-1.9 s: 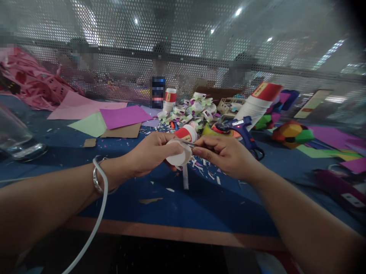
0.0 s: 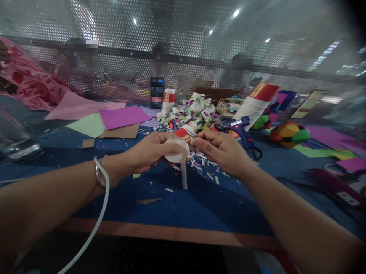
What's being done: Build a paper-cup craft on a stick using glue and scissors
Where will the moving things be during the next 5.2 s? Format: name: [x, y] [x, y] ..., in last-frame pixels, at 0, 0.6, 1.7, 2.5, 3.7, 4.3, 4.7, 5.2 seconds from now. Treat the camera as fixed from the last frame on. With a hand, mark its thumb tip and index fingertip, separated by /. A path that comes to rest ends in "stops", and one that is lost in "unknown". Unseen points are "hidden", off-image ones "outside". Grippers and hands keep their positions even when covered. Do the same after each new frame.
white paper cup base: [177, 151] [180, 145] [183, 151] [182, 165] [175, 141] [178, 142] [177, 142] [179, 145]
left hand: [186, 149]/[184, 150] [188, 145]/[174, 140] [187, 138]/[187, 145] [182, 160]/[181, 152] [175, 154]/[182, 133] [177, 154]/[184, 133] [173, 154]/[183, 137] [178, 158]/[185, 138]
right hand: [191, 140]/[194, 149] [187, 148]/[190, 145] [190, 148]/[192, 148] [187, 161]/[188, 157] [192, 139]/[190, 151] [188, 144]/[193, 159] [188, 143]/[195, 160] [189, 146]/[200, 163]

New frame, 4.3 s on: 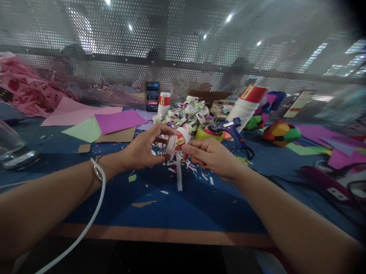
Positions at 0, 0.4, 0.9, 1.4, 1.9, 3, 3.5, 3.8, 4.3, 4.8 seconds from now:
white paper cup base: [171, 145] [170, 144] [172, 147] [170, 144] [170, 144] [170, 140] [172, 142] [166, 143] [168, 154] [171, 158]
left hand: [171, 156]/[177, 136] [167, 156]/[176, 140] [172, 160]/[177, 141] [171, 157]/[175, 141] [167, 148]/[175, 143] [178, 153]/[174, 134] [177, 154]/[174, 136] [169, 148]/[174, 137] [176, 151]/[177, 156] [179, 160]/[175, 162]
right hand: [180, 146]/[186, 161] [180, 146]/[188, 162] [180, 148]/[192, 164] [179, 149]/[190, 162] [177, 151]/[193, 161] [177, 150]/[187, 162] [177, 152]/[192, 164] [175, 151]/[190, 163] [177, 154]/[186, 151] [180, 154]/[182, 155]

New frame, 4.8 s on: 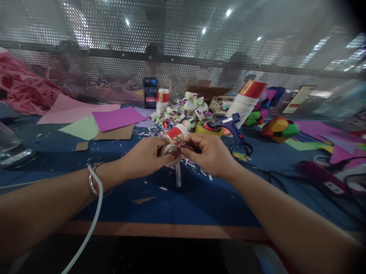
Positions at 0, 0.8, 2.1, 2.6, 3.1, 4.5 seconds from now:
white paper cup base: [170, 155] [169, 161] [170, 147] [172, 152] stops
left hand: [178, 156]/[174, 158] [182, 161]/[178, 164] [178, 145]/[176, 147] [180, 148]/[179, 150] [180, 150]/[177, 153] [177, 146]/[178, 153]
right hand: [179, 151]/[180, 152] [177, 157]/[186, 157] [179, 146]/[182, 150] [180, 149]/[185, 154] stops

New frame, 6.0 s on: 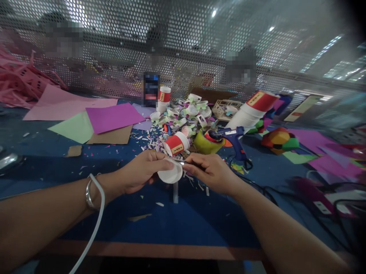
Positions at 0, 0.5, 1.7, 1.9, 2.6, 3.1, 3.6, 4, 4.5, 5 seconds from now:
white paper cup base: [170, 170] [171, 175] [171, 178] [174, 179] [173, 178] [168, 174] [170, 184] [169, 183] [167, 183] [163, 192]
small metal scissors: [181, 162] [181, 164] [183, 165] [183, 166] [184, 166] [185, 163] [184, 168] [183, 168] [186, 173] [186, 165]
left hand: [177, 166]/[175, 173] [178, 168]/[174, 176] [181, 170]/[173, 178] [184, 171]/[177, 181] [183, 170]/[176, 179] [180, 166]/[176, 173] [183, 175]/[179, 184] [182, 177]/[179, 176] [179, 178]/[177, 175] [182, 190]/[176, 188]
right hand: [183, 166]/[187, 172] [182, 168]/[187, 173] [184, 170]/[189, 175] [186, 170]/[192, 177] [185, 171]/[191, 178] [184, 171]/[192, 175] [178, 174]/[179, 173] [178, 175]/[182, 177] [178, 178]/[186, 181] [184, 170]/[189, 170]

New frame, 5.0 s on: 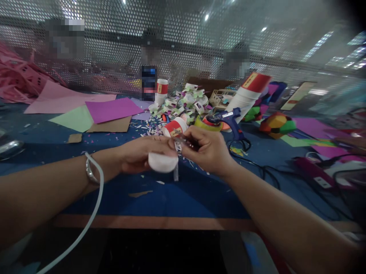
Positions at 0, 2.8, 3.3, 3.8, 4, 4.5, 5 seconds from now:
white paper cup base: [163, 161] [164, 153] [164, 153] [163, 151] [162, 152] [166, 146] [169, 152]
right hand: [183, 145]/[188, 145] [183, 140]/[185, 141] [182, 141]/[183, 141] [179, 143]/[181, 142] [178, 145]/[177, 143] [172, 142]/[176, 143] [176, 148]/[179, 148]

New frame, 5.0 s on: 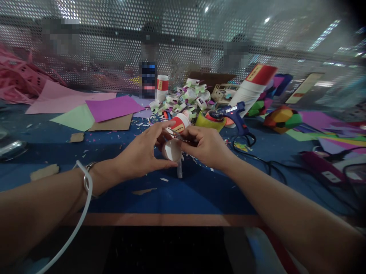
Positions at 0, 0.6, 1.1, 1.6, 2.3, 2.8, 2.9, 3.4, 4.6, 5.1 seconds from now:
white paper cup base: [172, 149] [154, 128] [158, 129] [159, 128] [154, 128] [164, 133] [167, 147] [167, 154] [169, 140] [172, 138]
white paper cup base: [173, 151] [174, 148] [171, 152] [167, 158] [167, 158] [167, 158] [167, 158] [169, 157] [169, 141] [171, 140]
small metal scissors: [181, 138] [183, 137] [182, 138] [186, 137] [179, 146] [190, 132] [192, 132] [191, 132] [185, 130] [185, 125]
left hand: [176, 164]/[177, 124] [163, 140]/[150, 101] [169, 141]/[151, 96] [168, 142]/[152, 96] [161, 140]/[150, 104] [170, 141]/[162, 124] [171, 152]/[167, 141] [172, 164]/[166, 158] [172, 152]/[163, 132] [176, 157]/[177, 127]
right hand: [180, 145]/[182, 145] [180, 142]/[184, 145] [178, 145]/[181, 146] [176, 140]/[180, 142] [174, 150]/[177, 150] [178, 134]/[183, 138] [180, 133]/[185, 137] [179, 135]/[185, 139] [176, 135]/[181, 142] [178, 132]/[182, 141]

